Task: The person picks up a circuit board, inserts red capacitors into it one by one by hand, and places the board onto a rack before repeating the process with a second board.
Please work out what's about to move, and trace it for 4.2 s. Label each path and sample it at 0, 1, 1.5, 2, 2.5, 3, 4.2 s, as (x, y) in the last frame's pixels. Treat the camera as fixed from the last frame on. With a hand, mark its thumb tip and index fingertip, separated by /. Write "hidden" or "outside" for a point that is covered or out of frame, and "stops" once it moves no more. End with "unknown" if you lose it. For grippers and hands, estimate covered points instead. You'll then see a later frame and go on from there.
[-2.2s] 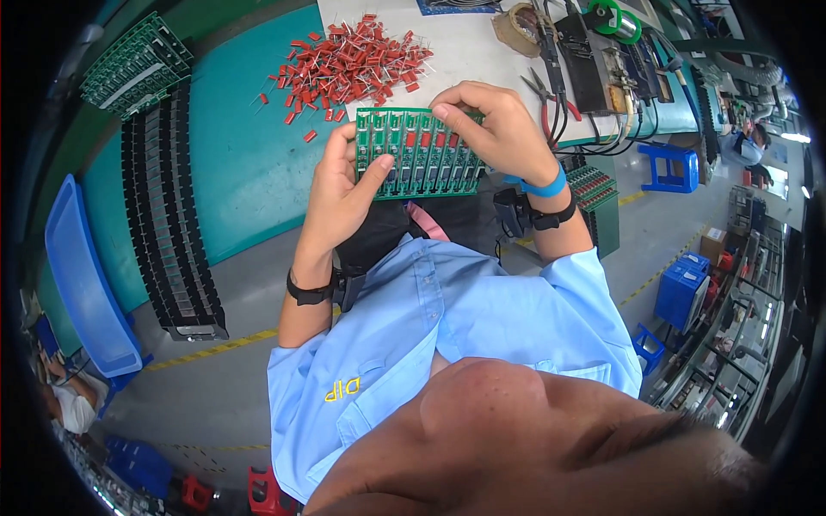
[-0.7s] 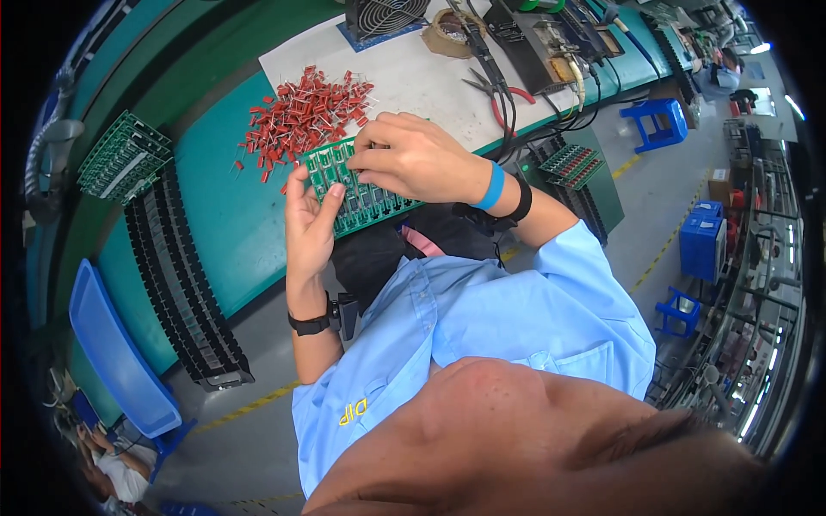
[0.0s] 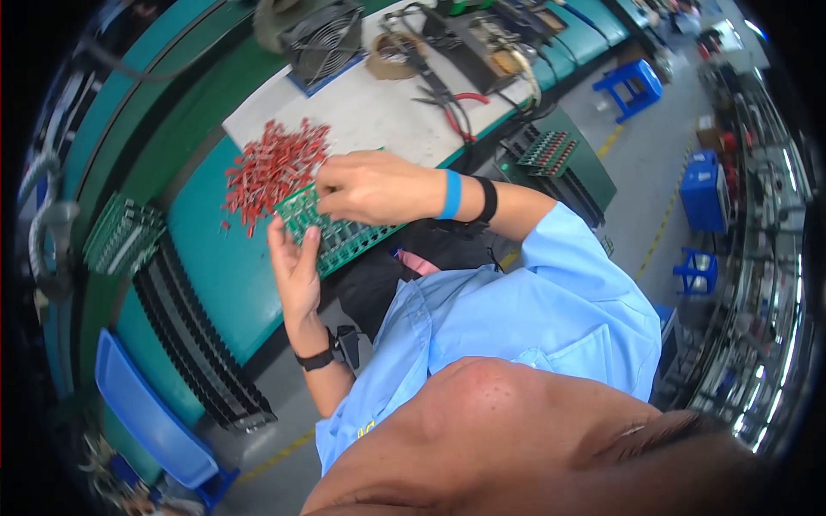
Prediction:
right hand: (341, 219)/(332, 209) (335, 220)/(339, 211) (338, 209)/(333, 206) (391, 105)/(380, 113) (393, 117)/(384, 120) (386, 134)/(381, 122) (377, 129)/(386, 129)

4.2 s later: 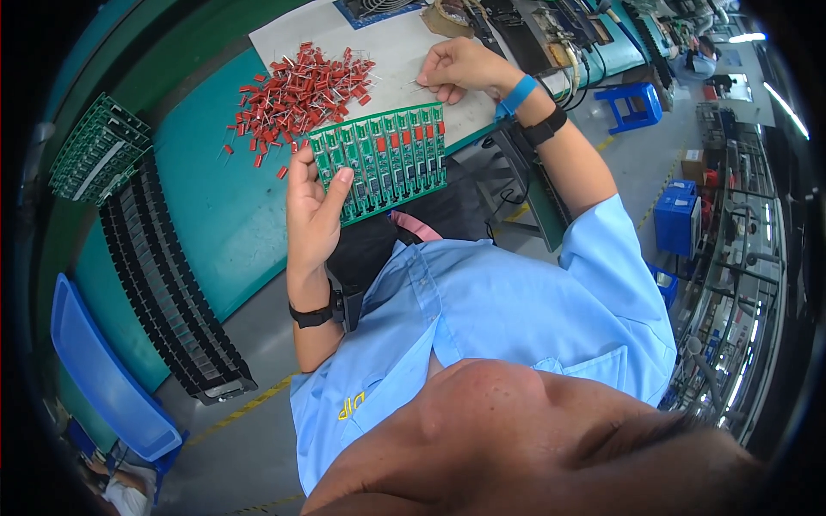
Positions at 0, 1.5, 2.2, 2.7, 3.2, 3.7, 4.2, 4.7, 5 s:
red capacitor: hidden hidden hidden (423, 51) (392, 128) (368, 143) stops
right hand: (419, 80)/(427, 82) (420, 75)/(416, 65) (417, 70)/(414, 68) (427, 61)/(424, 54) (402, 139)/(400, 126) (379, 152)/(374, 139) stops

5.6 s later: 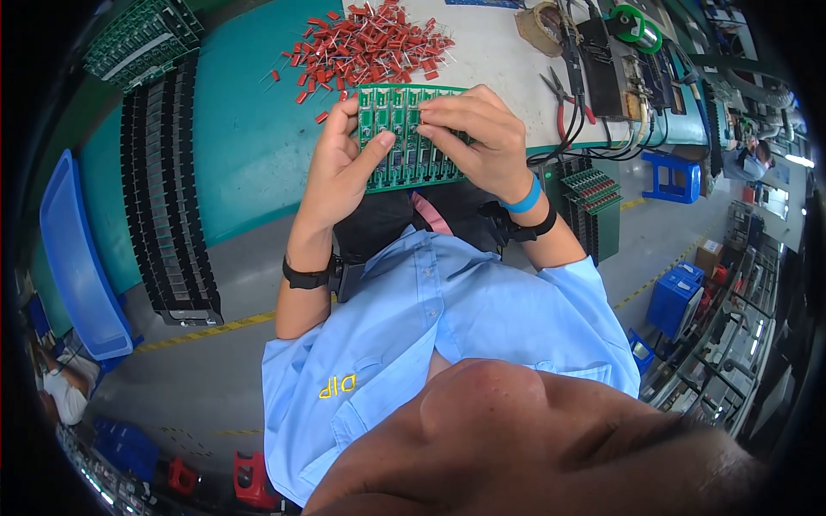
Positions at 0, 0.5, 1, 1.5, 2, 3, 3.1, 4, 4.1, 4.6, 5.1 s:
green circuit board panel: (421, 137) (428, 140) (426, 137) (429, 157) (431, 153) (424, 134) stops
red capacitor: (422, 117) (420, 118) (418, 118) (421, 139) (422, 134) hidden hidden hidden hidden hidden hidden
left hand: (391, 133)/(382, 103) (409, 136)/(400, 105) (391, 132)/(383, 99) (388, 143)/(386, 115) (389, 140)/(383, 110) (393, 135)/(381, 100) (393, 135)/(381, 100) unknown
right hand: (429, 131)/(429, 117) (440, 131)/(434, 115) (501, 87)/(500, 70) (460, 88)/(452, 75) (468, 78)/(468, 69) (422, 129)/(413, 116) (423, 129)/(413, 116) (420, 129)/(416, 118) (420, 128)/(416, 117) (418, 126)/(419, 114) (425, 110)/(426, 94)

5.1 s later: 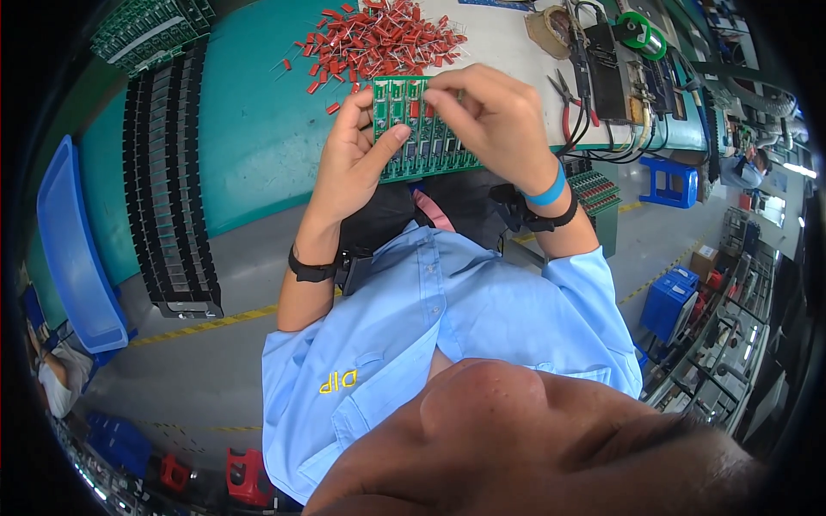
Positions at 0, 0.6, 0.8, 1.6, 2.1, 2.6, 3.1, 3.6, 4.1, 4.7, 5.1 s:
green circuit board panel: (436, 128) (435, 129) (435, 131) (436, 153) (435, 151) (429, 124) (431, 123) (431, 123) (432, 123) (435, 128) (439, 151)
red capacitor: hidden hidden hidden (428, 134) (429, 131) (419, 102) hidden hidden hidden hidden (432, 135)
red capacitor: (414, 110) hidden hidden (414, 132) (414, 128) (403, 104) hidden hidden hidden hidden (416, 132)
red capacitor: hidden hidden hidden (446, 55) (461, 59) (482, 65) (405, 111) (407, 110) (404, 108) (396, 112) (399, 128)
left hand: (404, 127)/(395, 92) (404, 132)/(394, 97) (405, 130)/(396, 96) (398, 141)/(398, 109) (399, 139)/(397, 107) (401, 132)/(375, 84) (404, 138)/(364, 76) (406, 138)/(369, 73) (407, 139)/(370, 73) (409, 142)/(376, 73) (403, 152)/(389, 87)
right hand: (435, 105)/(437, 89) (419, 113)/(418, 78) (421, 110)/(420, 80) (458, 60)/(458, 47) (471, 65)/(478, 50) (481, 75)/(487, 52) (407, 121)/(404, 101) (410, 120)/(407, 98) (407, 119)/(404, 97) (418, 102)/(418, 85) (484, 69)/(485, 61)

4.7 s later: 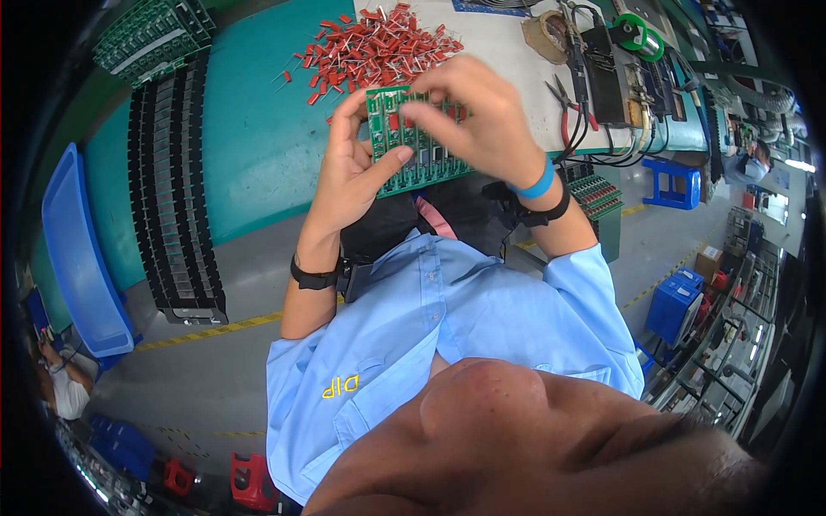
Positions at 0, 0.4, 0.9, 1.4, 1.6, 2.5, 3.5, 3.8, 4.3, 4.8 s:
green circuit board panel: (432, 138) (437, 160) (435, 152) (429, 142) (428, 141) (426, 140) (425, 143) (431, 142) (445, 155) (515, 165)
red capacitor: hidden (430, 145) (427, 135) hidden hidden hidden hidden hidden (431, 139) (488, 135)
red capacitor: hidden (414, 142) (411, 133) hidden hidden hidden hidden hidden (414, 135) (476, 120)
red capacitor: (394, 123) (398, 138) (394, 132) hidden hidden hidden hidden hidden (397, 132) (462, 108)
red capacitor: hidden hidden hidden (395, 132) (388, 133) (388, 131) hidden hidden (380, 129) (450, 96)
left hand: (408, 152)/(373, 84) (402, 162)/(386, 98) (402, 155)/(382, 91) (405, 148)/(375, 86) (405, 147)/(375, 84) (406, 148)/(375, 84) (403, 152)/(374, 86) (406, 151)/(376, 85) (402, 154)/(381, 89) (394, 163)/(381, 96)
right hand: (415, 113)/(415, 96) (481, 77)/(482, 69) (493, 74)/(488, 65) (411, 133)/(398, 123) (400, 132)/(391, 122) (402, 131)/(391, 123) (387, 132)/(380, 122) (390, 124)/(386, 114) (479, 108)/(472, 105) (542, 141)/(525, 135)

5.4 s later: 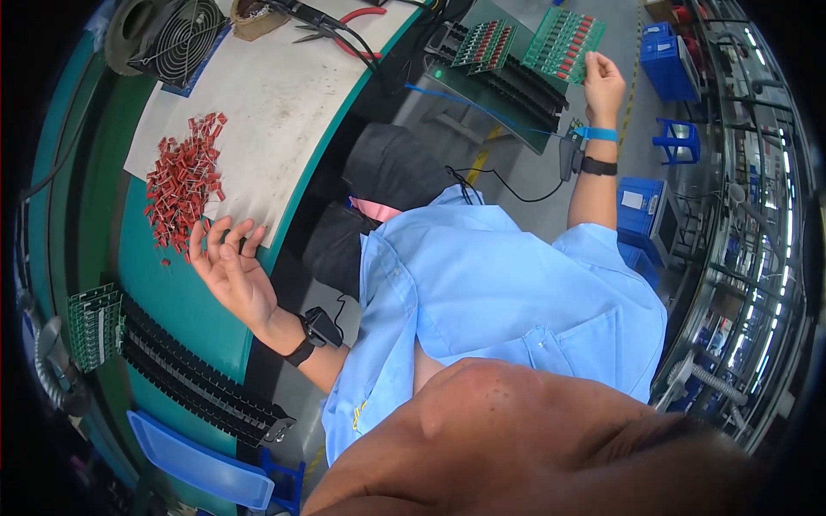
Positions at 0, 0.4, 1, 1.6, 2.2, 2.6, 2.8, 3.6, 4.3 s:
green circuit board panel: (564, 45) (509, 67) (500, 56) stops
green circuit board panel: (106, 325) (106, 325) (106, 325) (106, 325) (106, 325) (102, 316) (103, 317) (93, 339) (153, 210)
left hand: (222, 245)/(200, 222) (221, 248)/(199, 225) (222, 249)/(201, 226) (228, 244)/(203, 225) (119, 314)/(99, 318) (90, 342)/(74, 335) (88, 345)/(73, 336) (81, 367)/(69, 357) (127, 265)/(99, 249)
right hand: (586, 54)/(585, 53) (527, 67)/(531, 71) (516, 53)/(522, 57) (521, 26)/(520, 27) (268, 143)/(257, 134) (264, 147)/(254, 139) (265, 149)/(256, 142) (264, 148)/(257, 142) (200, 186)/(188, 185)

